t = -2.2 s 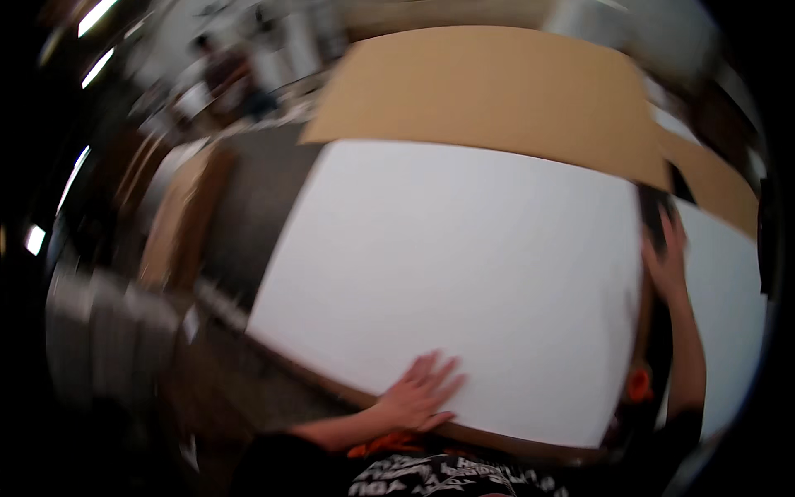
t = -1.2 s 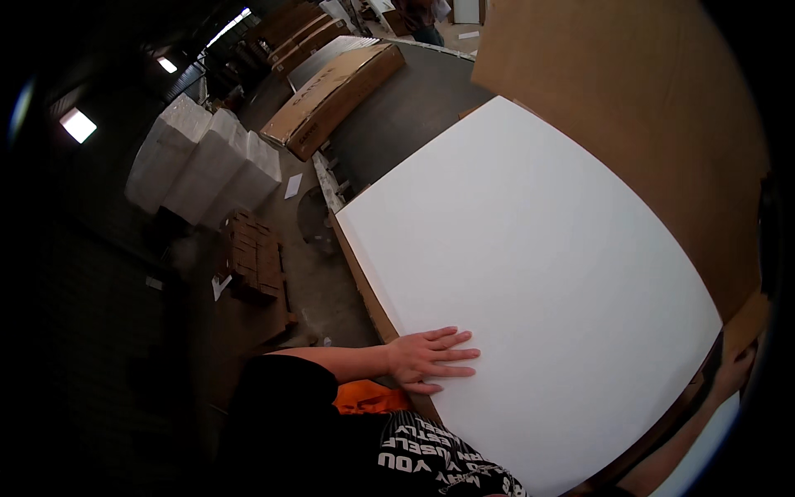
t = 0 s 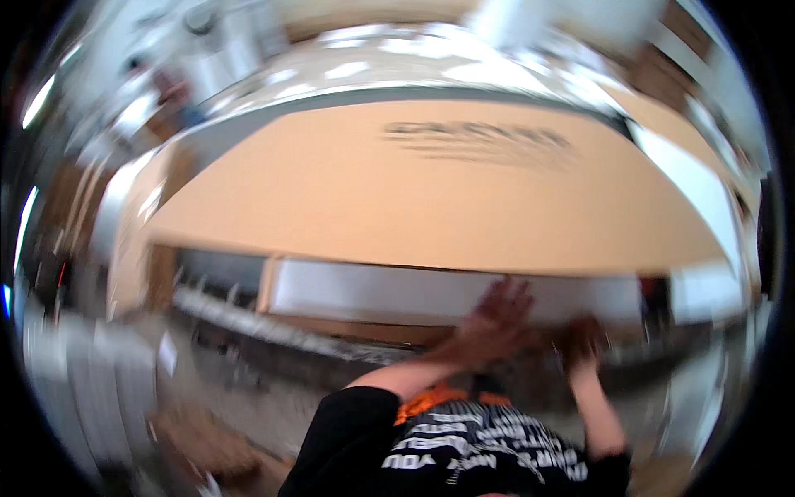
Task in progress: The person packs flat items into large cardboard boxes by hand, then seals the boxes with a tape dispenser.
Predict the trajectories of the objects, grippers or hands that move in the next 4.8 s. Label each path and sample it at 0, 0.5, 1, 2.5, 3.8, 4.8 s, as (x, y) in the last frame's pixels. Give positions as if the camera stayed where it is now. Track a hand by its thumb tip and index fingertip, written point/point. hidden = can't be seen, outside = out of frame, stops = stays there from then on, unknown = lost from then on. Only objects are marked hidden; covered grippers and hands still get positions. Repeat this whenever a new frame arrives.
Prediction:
large GARVEE cardboard box: (429, 205) (532, 223) (531, 240) (565, 226) (545, 233) (463, 240)
orange and blue tape dispenser: hidden hidden hidden hidden (624, 370) (511, 348)
left hand: (526, 340)/(532, 310) (472, 355)/(523, 274) (460, 339)/(487, 302) (543, 340)/(575, 288) (563, 329)/(585, 277) (439, 334)/(477, 310)
right hand: (563, 346)/(570, 327) (563, 343)/(571, 322) (597, 340)/(607, 328) (625, 284)/(623, 284) (571, 359)/(581, 348) (505, 325)/(519, 316)

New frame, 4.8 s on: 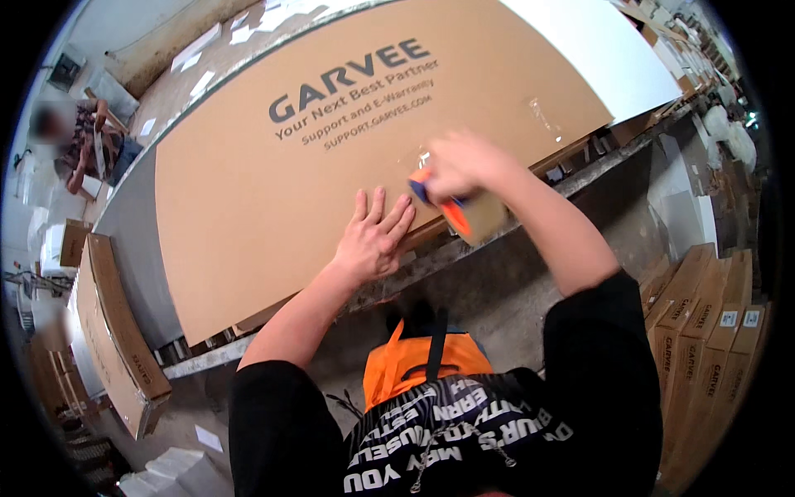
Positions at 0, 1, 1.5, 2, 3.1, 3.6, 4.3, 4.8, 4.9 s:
orange and blue tape dispenser: (460, 206) (288, 273) (314, 307) (338, 337) (389, 274) (359, 272) (408, 255) (608, 138) (605, 141)
left hand: (393, 252)/(412, 207) (281, 312)/(267, 278) (282, 307)/(273, 275) (298, 324)/(309, 311) (241, 332)/(250, 330) (245, 320)/(222, 328) (250, 312)/(238, 294) (473, 206)/(447, 159) (538, 174)/(519, 129)
right hand: (445, 201)/(453, 186) (272, 276)/(264, 236) (312, 342)/(319, 322) (364, 351)/(318, 342) (439, 279)/(382, 279) (395, 289)/(357, 275) (391, 297)/(391, 286) (608, 156)/(601, 148) (599, 161)/(596, 154)

